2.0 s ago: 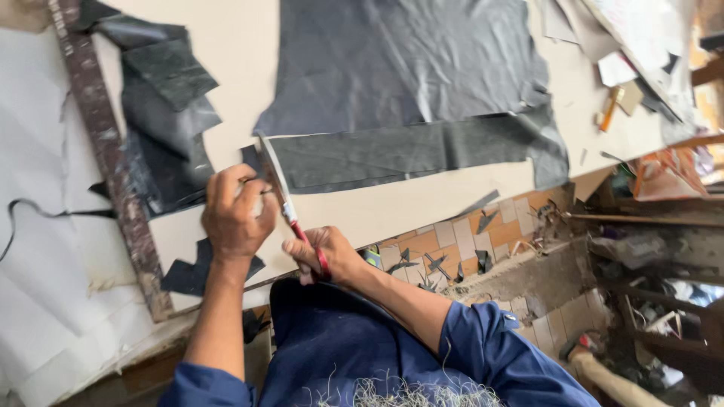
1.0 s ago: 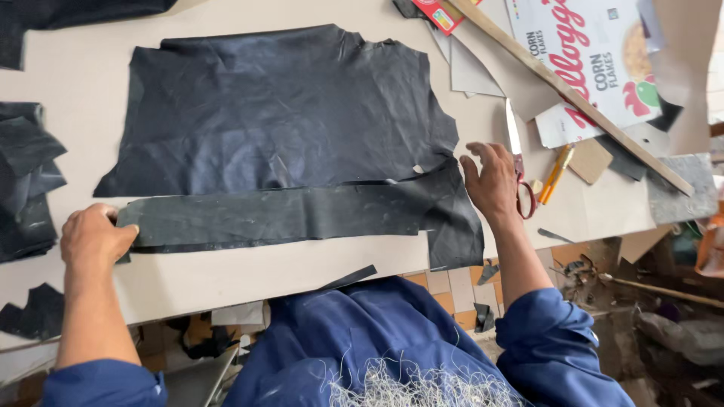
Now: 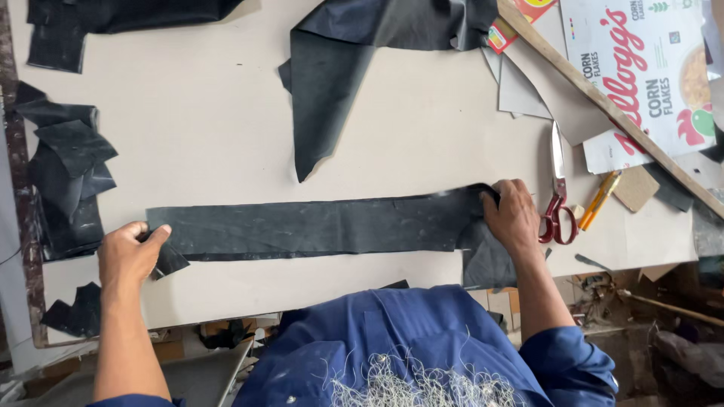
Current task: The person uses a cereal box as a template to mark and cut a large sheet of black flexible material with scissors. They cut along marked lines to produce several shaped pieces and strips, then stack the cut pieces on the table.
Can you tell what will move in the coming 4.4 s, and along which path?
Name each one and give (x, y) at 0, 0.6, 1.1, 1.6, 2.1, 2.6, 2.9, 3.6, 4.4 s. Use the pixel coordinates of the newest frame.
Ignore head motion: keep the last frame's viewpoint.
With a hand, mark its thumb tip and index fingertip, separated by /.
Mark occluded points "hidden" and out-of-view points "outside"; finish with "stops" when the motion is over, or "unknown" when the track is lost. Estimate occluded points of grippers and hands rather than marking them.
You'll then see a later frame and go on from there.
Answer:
red-handled scissors: (559, 190) (559, 190) (559, 190) (559, 190) (559, 190) (523, 268) (470, 314) (452, 283) (445, 238)
long wide black leather strip: (328, 227) (361, 222) (366, 217) (322, 232) (321, 231) (321, 244) (359, 261) (367, 268) (361, 267)
small black leather scrap: (169, 261) (194, 254) (189, 228) (165, 257) (153, 277) stops
left hand: (167, 230)/(145, 229) (183, 230)/(147, 212) (206, 223)/(191, 208) (180, 258)/(160, 244) (223, 232)/(210, 219) (427, 213)/(446, 192) (423, 224)/(447, 199) stops
right hand: (481, 192)/(495, 186) (494, 209)/(502, 193) (499, 211)/(506, 195) (474, 206)/(482, 191) (539, 235)/(558, 220) (504, 294)/(500, 307) (494, 355)/(457, 362) (426, 314)/(426, 334) (422, 246)/(402, 265)

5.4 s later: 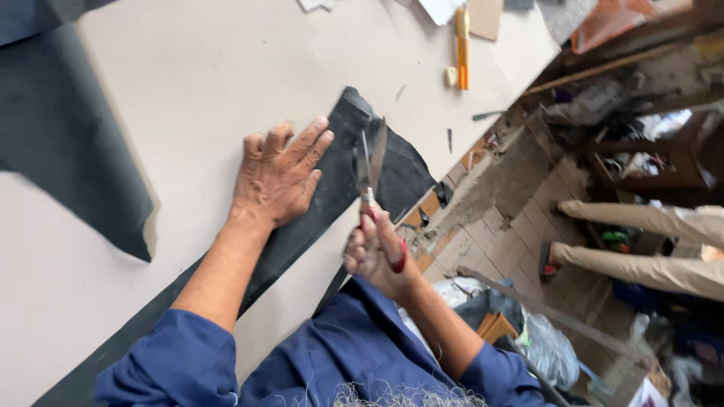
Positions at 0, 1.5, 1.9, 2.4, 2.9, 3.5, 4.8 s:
red-handled scissors: (368, 198) (420, 142) (417, 246) (310, 287) (297, 303) (330, 284) (246, 321)
long wide black leather strip: (277, 251) (185, 268) (114, 327) (114, 327) (119, 333) (120, 321) (115, 306)
irregular black leather offcut: (402, 170) (391, 177) (304, 266) stops
short narrow black leather trimming: (334, 288) (334, 288) (334, 288) (283, 345) hidden hidden hidden
left hand: (317, 172)/(327, 131) (315, 169)/(332, 130) (176, 317)/(157, 301) (255, 384)/(268, 382) (241, 336)/(222, 336) (226, 333)/(226, 338) (219, 346)/(214, 350)
right hand: (386, 206)/(361, 214) (427, 166)/(441, 164) (458, 251)/(469, 236) (344, 282)/(375, 256) (331, 298)/(359, 275) (360, 281)/(394, 258) (284, 320)/(307, 294)

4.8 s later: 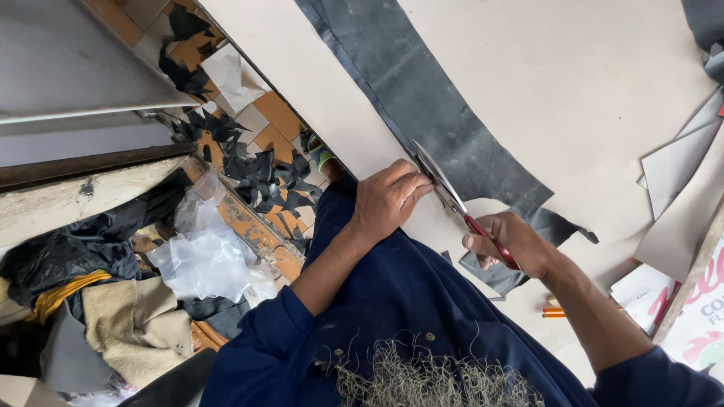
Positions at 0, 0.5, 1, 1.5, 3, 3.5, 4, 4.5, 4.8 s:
red-handled scissors: (457, 206) (447, 177) (431, 141) (419, 111) outside outside (356, 40) (365, 49) (353, 41)
long wide black leather strip: (402, 74) outside stops
long thin black leather trimming: (402, 138) (396, 119) (383, 95) (367, 65) (362, 49) (308, 28) (308, 28) (308, 28) (289, 4)
left hand: (431, 186)/(425, 182) (431, 187)/(428, 183) (432, 183)/(427, 181) (433, 180)/(423, 182) (441, 181)/(425, 185) (308, 61)/(306, 56) outside outside outside
right hand: (460, 239)/(479, 252) (446, 205)/(461, 220) (429, 164)/(449, 186) (404, 133)/(432, 155) outside/(349, 23) (296, 2)/(336, 29) (330, 43)/(359, 61) (341, 47)/(364, 65) (328, 34)/(356, 57)

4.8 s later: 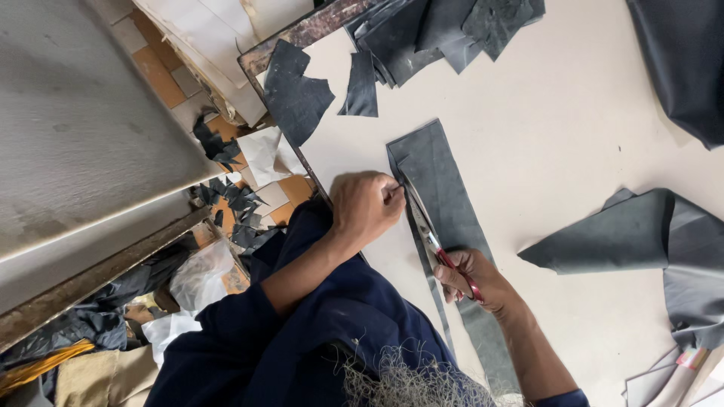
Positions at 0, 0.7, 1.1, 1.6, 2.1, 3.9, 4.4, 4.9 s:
red-handled scissors: (431, 241) (426, 225) (430, 233) (447, 242) (575, 350) outside stops
long wide black leather strip: (466, 243) (466, 243) (466, 243) (466, 243) (480, 274) hidden outside outside
medium black leather sheet with straight edge: (650, 234) (650, 234) (650, 234) (650, 234) (650, 234) (650, 234) (672, 261) (657, 250)
long thin black leather trimming: (428, 269) (422, 260) (431, 272) (505, 326) (526, 386) stops
left hand: (403, 189)/(395, 194) (408, 191)/(401, 196) (413, 195)/(406, 206) (412, 214)/(400, 218) (452, 183)/(440, 153) (340, 199)/(329, 173) (551, 237)/(546, 201) (583, 217)/(587, 200)
right hand: (435, 270)/(444, 280) (429, 254)/(435, 268) (424, 260)/(437, 271) (433, 265)/(453, 279) (543, 363)/(551, 384) unknown

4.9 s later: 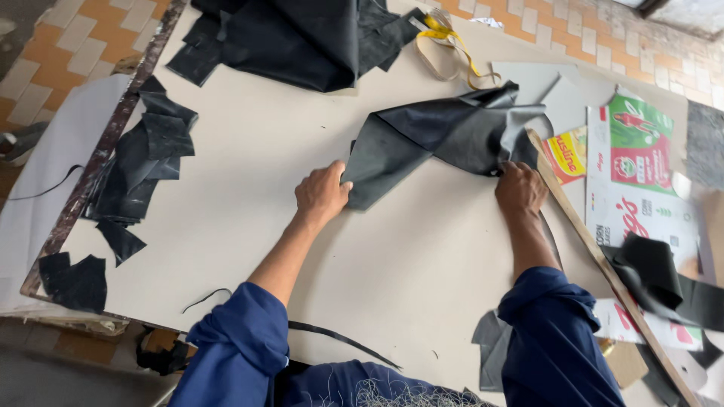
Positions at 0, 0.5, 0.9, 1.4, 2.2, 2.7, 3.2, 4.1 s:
medium black leather sheet with straight edge: (436, 133) (379, 168) (374, 231) (374, 241) (386, 240) (373, 241) (366, 246) (393, 231)
left hand: (350, 182)/(339, 173) (207, 193)/(216, 187) (215, 276)/(222, 271) (245, 240)/(228, 241) (338, 275)/(326, 249) (301, 232)/(284, 197) (300, 231)/(283, 196) (357, 247)/(338, 221)
right hand: (506, 173)/(503, 163) (568, 249)/(556, 242) (501, 343)/(492, 335) (470, 293)/(470, 277) (459, 291)/(481, 262) (374, 315)/(379, 275) (357, 233)/(370, 194) (448, 258)/(468, 254)

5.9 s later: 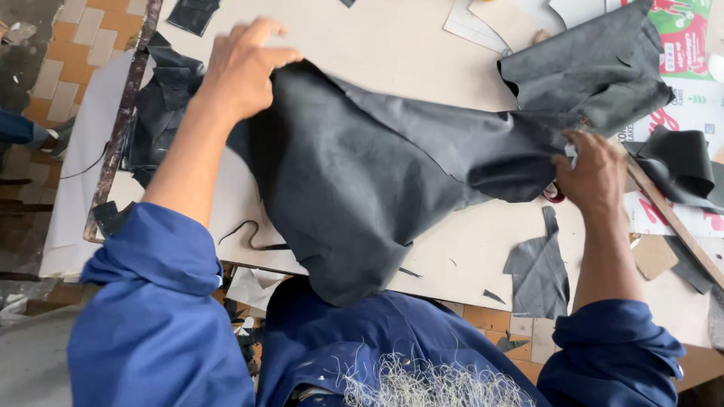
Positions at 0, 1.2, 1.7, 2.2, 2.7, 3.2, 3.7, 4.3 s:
large black leather hide: (362, 170) (451, 24) (406, 112) (390, 145) (372, 166) (384, 150) (385, 154) (423, 162)
left hand: (267, 69)/(300, 55) outside (214, 158)/(199, 145) (227, 231)/(215, 228) (232, 201)/(190, 190) (224, 240)/(224, 238) (227, 239)/(212, 239) (256, 167)/(241, 162)
right hand: (547, 163)/(557, 134) outside/(723, 111) (563, 239)/(569, 228) (551, 253)/(567, 250) (524, 225)/(538, 223) (538, 209)/(568, 204) (542, 236)/(571, 235) (581, 239)/(596, 240)

